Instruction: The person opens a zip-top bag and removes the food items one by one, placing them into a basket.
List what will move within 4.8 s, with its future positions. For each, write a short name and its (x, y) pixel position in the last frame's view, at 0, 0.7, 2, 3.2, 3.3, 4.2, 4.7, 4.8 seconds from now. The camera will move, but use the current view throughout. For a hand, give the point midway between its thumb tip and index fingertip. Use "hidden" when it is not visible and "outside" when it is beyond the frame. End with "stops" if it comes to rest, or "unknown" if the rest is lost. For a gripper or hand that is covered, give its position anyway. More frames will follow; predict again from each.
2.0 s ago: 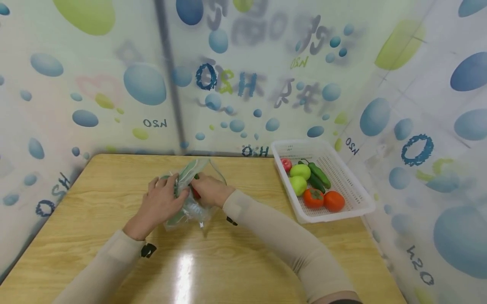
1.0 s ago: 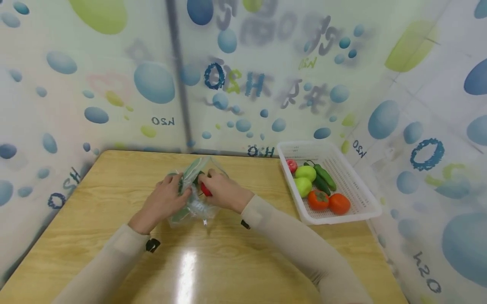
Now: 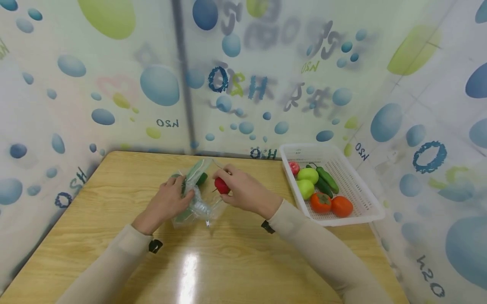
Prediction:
dark red apple: (221, 185) (265, 176) (311, 202) hidden hidden (317, 214) stops
right hand: (213, 188) (255, 178) (302, 208) (263, 186) (253, 186) (203, 177) (195, 179) (195, 179)

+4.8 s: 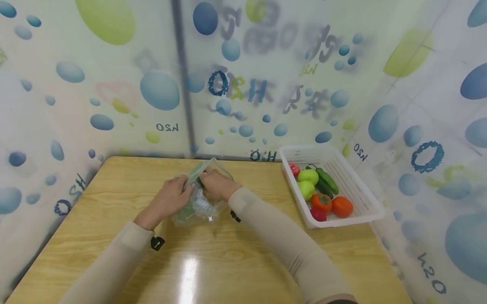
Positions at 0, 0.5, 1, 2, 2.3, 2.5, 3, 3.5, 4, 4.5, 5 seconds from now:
dark green avocado: (200, 182) (199, 185) (201, 188) (206, 193) (209, 191) (211, 189) (221, 191) (245, 185) (279, 168) (304, 158) (303, 161)
right hand: (196, 183) (197, 187) (199, 189) (200, 193) (200, 193) (202, 192) (209, 193) (234, 188) (268, 170) (296, 159) (300, 161)

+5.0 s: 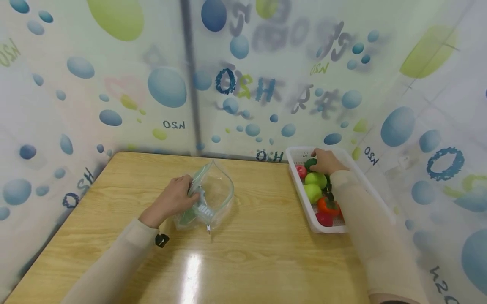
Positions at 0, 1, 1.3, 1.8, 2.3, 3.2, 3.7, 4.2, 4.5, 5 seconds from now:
clear zip-top bag: (207, 195) (207, 195) (206, 196) (204, 196) (199, 197) (197, 194) stops
green avocado: (188, 216) (188, 216) (188, 216) (188, 216) (188, 216) (199, 191) (201, 193) (204, 193) (207, 190) (209, 188)
right hand: (307, 163) (276, 160) (254, 168) (212, 182) (201, 189) (198, 194) (193, 189) (196, 190) (200, 192) (201, 188)

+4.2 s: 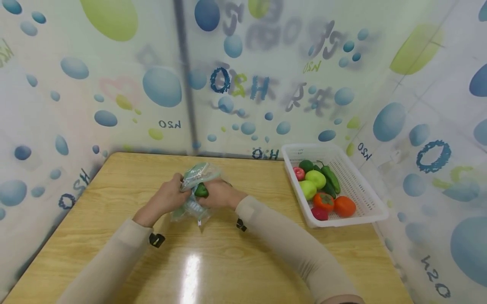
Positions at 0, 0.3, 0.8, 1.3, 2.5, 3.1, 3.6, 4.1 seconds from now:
green avocado: (201, 191) (203, 189) (205, 186) (212, 188) (285, 179) (313, 188) (314, 196) (314, 200)
right hand: (193, 189) (197, 191) (197, 186) (203, 189) (274, 180) (302, 187) (302, 196) (302, 202)

